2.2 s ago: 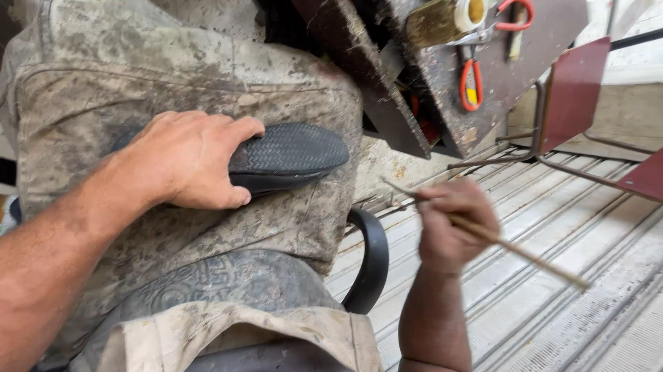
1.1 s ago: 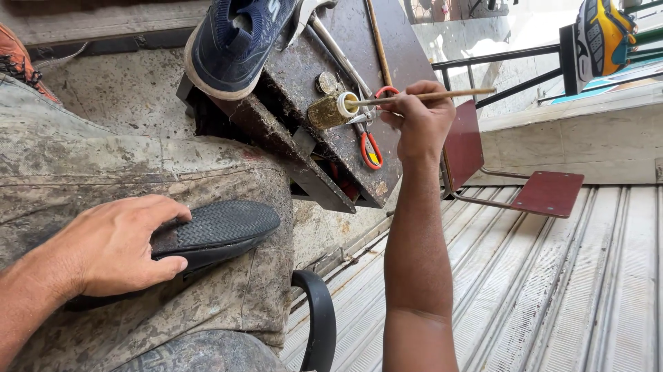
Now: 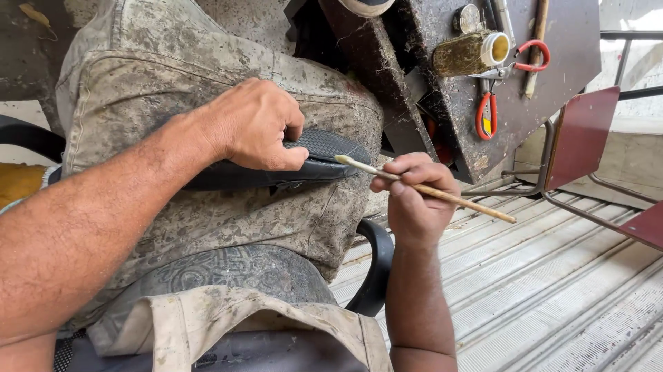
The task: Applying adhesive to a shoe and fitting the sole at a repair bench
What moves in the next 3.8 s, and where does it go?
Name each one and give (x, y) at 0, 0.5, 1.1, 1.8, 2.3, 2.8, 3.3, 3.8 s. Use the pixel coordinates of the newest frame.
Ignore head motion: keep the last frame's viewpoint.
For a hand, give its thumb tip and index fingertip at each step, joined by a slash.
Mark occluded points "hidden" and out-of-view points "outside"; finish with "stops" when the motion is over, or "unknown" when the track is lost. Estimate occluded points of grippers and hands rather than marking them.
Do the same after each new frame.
wooden-handled glue brush: (425, 189) (393, 184) (357, 213) (378, 190) (349, 209) (385, 176) (348, 184) (333, 190)
left hand: (305, 152)/(285, 147) (303, 144)/(280, 145) (270, 203)/(288, 147) (261, 210)/(287, 137) (258, 207)/(289, 138) (253, 193)/(292, 128) (251, 190)/(289, 126) (245, 199)/(286, 131)
right hand: (397, 185)/(408, 179) (356, 179)/(367, 178) (311, 187)/(311, 196) (335, 181)/(344, 182) (305, 181)/(303, 194) (349, 170)/(361, 173) (300, 162)/(299, 171) (292, 165)/(287, 176)

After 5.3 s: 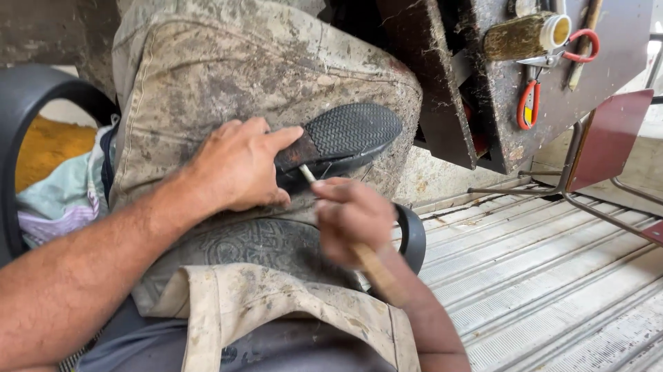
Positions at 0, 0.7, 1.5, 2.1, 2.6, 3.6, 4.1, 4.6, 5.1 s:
black leather loafer with buckle: (295, 157) (299, 163) (293, 162) (295, 164) (295, 161) (307, 140) (296, 147) (300, 115) (303, 115)
wooden-handled glue brush: (352, 236) (408, 195) (430, 213) (390, 227) (365, 224) (452, 110) (424, 113) (422, 132) (420, 132)
left hand: (286, 204)/(295, 134) (285, 208)/(287, 137) (282, 203)/(286, 133) (286, 206)/(289, 136) (288, 206)/(290, 132) (278, 177)/(296, 138) (289, 186)/(292, 133) (287, 145)/(301, 89) (301, 82)/(298, 70)
right hand: (322, 205)/(318, 215) (375, 160)/(372, 163) (385, 189)/(391, 193) (352, 202)/(357, 212) (331, 200)/(331, 209) (405, 89)/(418, 107) (369, 99)/(388, 108) (378, 104)/(398, 116) (373, 104)/(388, 118)

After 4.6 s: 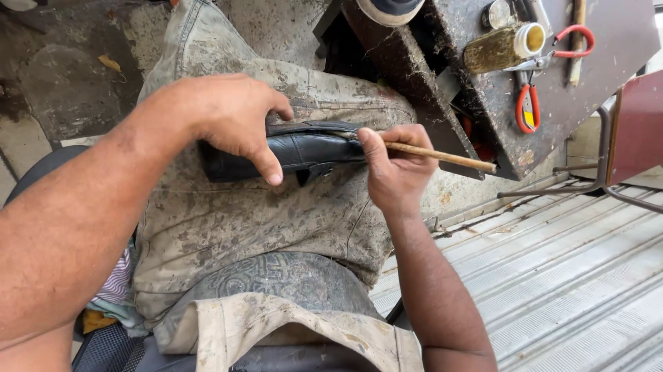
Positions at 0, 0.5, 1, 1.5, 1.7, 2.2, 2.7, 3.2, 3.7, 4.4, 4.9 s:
wooden-handled glue brush: (412, 150) (409, 151) (659, 126) (597, 22) (647, 27) (607, 57) (480, 144) (407, 136) (353, 150) (398, 143) (365, 142)
left hand: (281, 180)/(292, 126) (292, 120)/(289, 108) (287, 122)/(277, 108) (284, 127)/(271, 106) (284, 128)/(269, 106) (286, 126)/(270, 106) (288, 125)/(276, 116) (285, 125)/(273, 120) (258, 100)/(257, 86) (251, 102)/(247, 91) (257, 101)/(249, 88)
right hand: (365, 129)/(387, 137) (359, 130)/(376, 142) (617, 116)/(633, 107) (544, 27)/(557, 24) (605, 26)/(628, 16) (614, 47)/(609, 53) (454, 149)/(469, 135) (371, 142)/(386, 138) (314, 147)/(312, 160) (349, 136)/(355, 143) (318, 141)/(326, 146)

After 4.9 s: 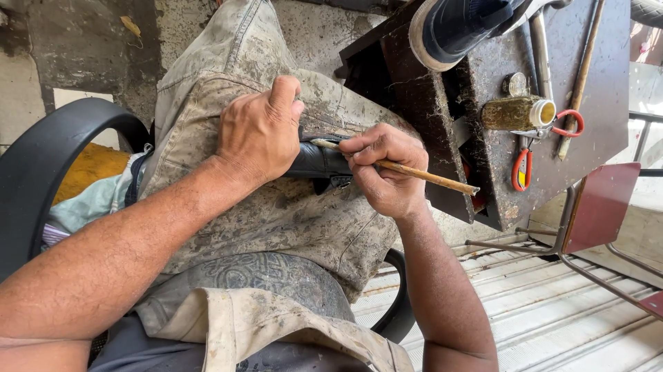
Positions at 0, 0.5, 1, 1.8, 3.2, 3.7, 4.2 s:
black leather loafer with buckle: (309, 159) (307, 154) (307, 156) (310, 162) (311, 183) (302, 179) (300, 179)
wooden-handled glue brush: (394, 166) (437, 173) (412, 179) (403, 280) (384, 267) (403, 254) (368, 221)
left hand: (299, 105)/(295, 92) (299, 102)/(295, 93) (300, 105)/(295, 93) (325, 154)/(324, 73) (305, 193)/(328, 118) (293, 181)/(313, 113) (290, 178)/(309, 110)
right hand: (349, 156)/(357, 162) (401, 159)/(399, 158) (370, 161)/(371, 171) (373, 241)/(371, 249) (353, 227)/(358, 243) (369, 230)/(374, 238) (341, 196)/(343, 206)

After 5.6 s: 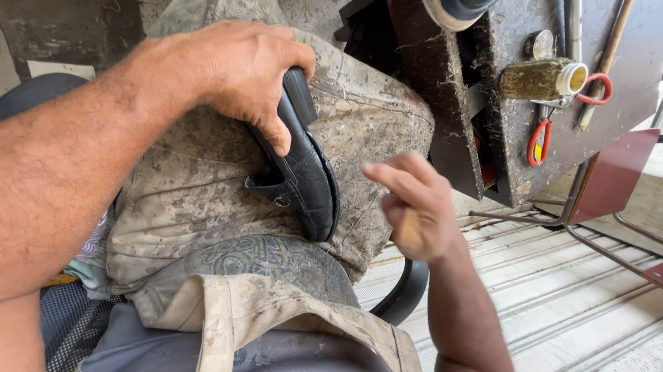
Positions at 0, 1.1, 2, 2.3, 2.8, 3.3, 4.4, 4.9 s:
black leather loafer with buckle: (297, 160) (295, 157) (303, 154) (335, 137) (329, 127) (345, 152) (370, 165) (346, 161)
wooden-handled glue brush: (406, 219) (338, 182) (423, 260) (577, 256) (398, 166) (427, 179) (456, 204) (440, 185)
left hand: (282, 157)/(301, 81) (279, 155)/(296, 85) (286, 156)/(297, 76) (308, 162)/(272, 87) (351, 160)/(350, 127) (362, 155)/(357, 134) (413, 186)/(380, 168) (341, 190)/(327, 141)
right hand: (397, 200)/(369, 174) (317, 214)/(310, 121) (390, 260)/(393, 226) (588, 253)/(546, 183) (358, 152)/(386, 131) (391, 153)/(412, 145) (418, 192)/(451, 182) (403, 172)/(429, 160)

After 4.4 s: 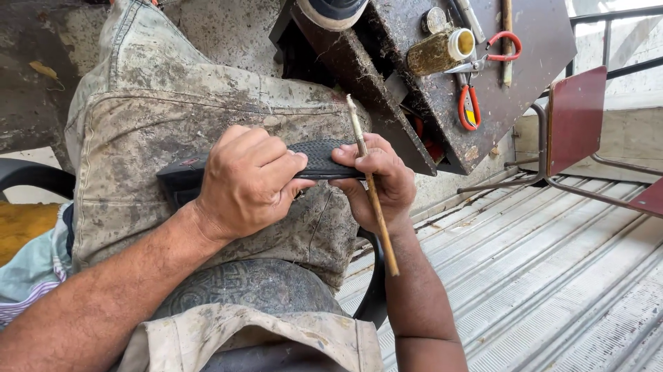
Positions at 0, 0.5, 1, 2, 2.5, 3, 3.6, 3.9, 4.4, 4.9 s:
black leather loafer with buckle: (280, 170) (278, 173) (272, 172) (261, 173) (284, 182) (243, 193) (242, 185) (243, 177) (241, 166) (243, 166)
wooden-handled glue brush: (372, 186) (368, 173) (341, 177) (318, 171) (357, 117) (330, 120) (304, 117) (307, 120) (314, 203) (305, 199)
left hand: (320, 180)/(292, 171) (283, 201)/(260, 160) (296, 187)/(262, 164) (279, 172)/(255, 162) (263, 174)/(286, 163) (257, 170)/(228, 75) (269, 189)/(227, 73) (267, 180)/(231, 71) (212, 224)/(213, 119) (255, 194)/(220, 123)
right hand: (336, 184)/(361, 167) (333, 169)/(350, 153) (308, 169)/(324, 160) (278, 164)/(294, 148) (347, 99)/(334, 85) (314, 97)/(300, 87) (279, 93)/(275, 87) (288, 94)/(281, 91) (272, 201)/(289, 179) (264, 196)/(281, 173)

